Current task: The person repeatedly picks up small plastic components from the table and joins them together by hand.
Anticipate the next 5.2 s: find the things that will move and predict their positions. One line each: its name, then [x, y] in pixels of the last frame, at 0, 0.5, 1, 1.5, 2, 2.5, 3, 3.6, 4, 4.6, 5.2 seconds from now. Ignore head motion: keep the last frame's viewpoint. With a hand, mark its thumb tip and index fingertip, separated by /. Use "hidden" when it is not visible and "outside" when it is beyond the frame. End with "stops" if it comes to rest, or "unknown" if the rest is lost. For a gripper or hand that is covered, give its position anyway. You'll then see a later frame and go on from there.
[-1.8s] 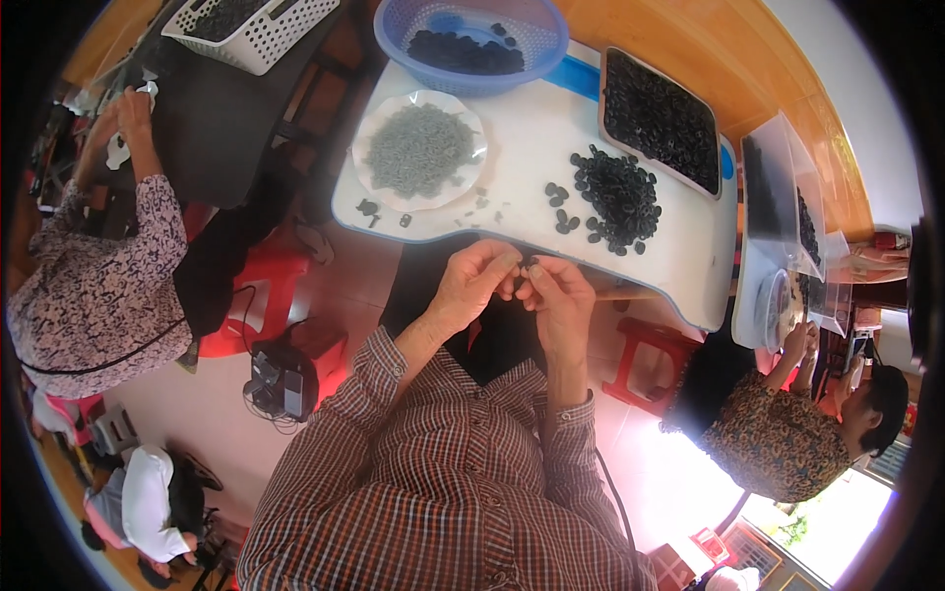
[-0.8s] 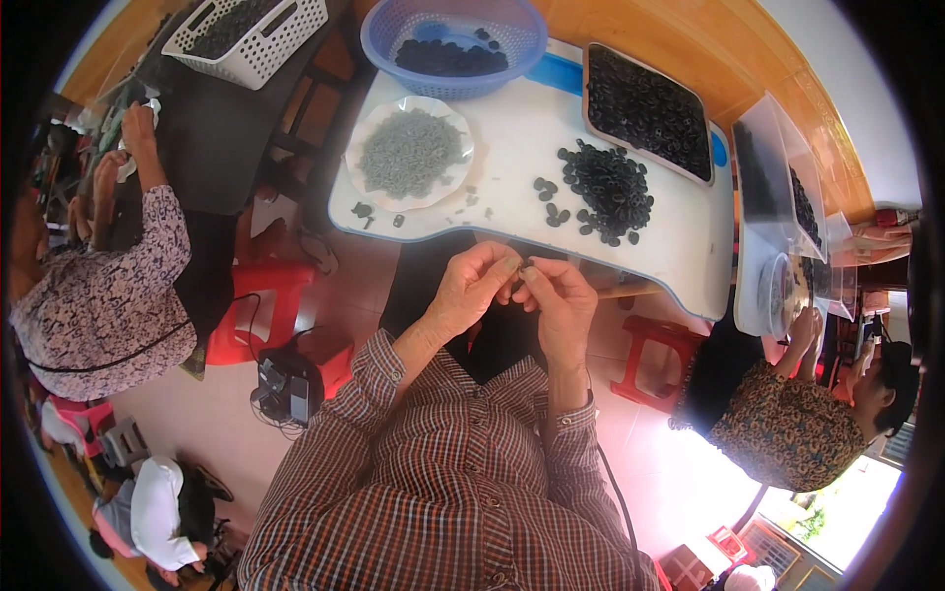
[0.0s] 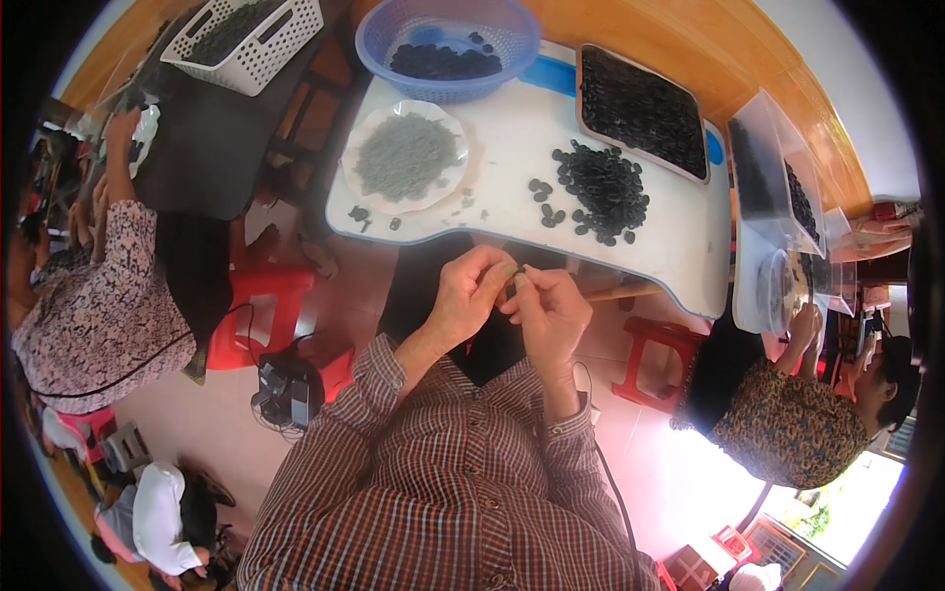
small black oval plastic piece: [548, 222] [548, 222] [548, 222] [548, 222] hidden hidden hidden hidden hidden [544, 255] [541, 264]
tiny grey plastic insert: [520, 278] [530, 282] [539, 276] [542, 275] [558, 263] [565, 264] [572, 268] [580, 265] [580, 267] [577, 262] [554, 262]
left hand: [508, 264]/[512, 270] [519, 269]/[522, 272] [526, 260]/[528, 266] [530, 262]/[529, 269] [541, 232]/[542, 226] [553, 234]/[553, 226] [550, 233]/[551, 226] [550, 232]/[550, 217] [548, 235]/[545, 228] [539, 262]/[548, 235] [530, 274]/[539, 246]
right hand: [522, 278]/[527, 274] [535, 282]/[535, 277] [546, 275]/[543, 268] [546, 276]/[541, 277] [567, 268]/[562, 273] [574, 268]/[567, 274] [580, 270]/[575, 273] [590, 271]/[584, 275] [590, 272]/[583, 276] [586, 267]/[576, 267] [559, 269]/[553, 266]

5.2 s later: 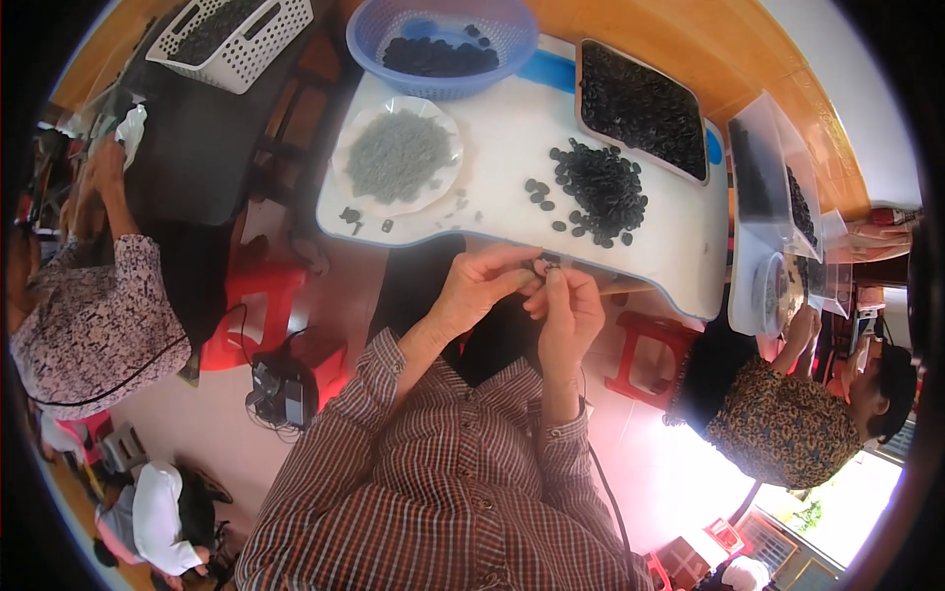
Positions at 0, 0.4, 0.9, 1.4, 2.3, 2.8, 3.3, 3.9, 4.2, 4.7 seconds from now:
small black oval plastic piece: [537, 267] [528, 271] [533, 272] [516, 268] [519, 271] [518, 272] stops
tiny grey plastic insert: [551, 266] [549, 270] [555, 266] [549, 271] [531, 276] [529, 276] [528, 277] [524, 280] stops
left hand: [527, 278]/[536, 249] [517, 274]/[529, 251] [525, 277]/[534, 256] [507, 269]/[521, 250] [512, 281]/[523, 255] unknown
right hand: [556, 273]/[550, 270] [555, 274]/[548, 273] [561, 272]/[551, 272] [557, 274]/[550, 273] [539, 280]/[532, 276] [536, 282]/[534, 278] [535, 283]/[531, 280] [530, 284]/[528, 283] stops

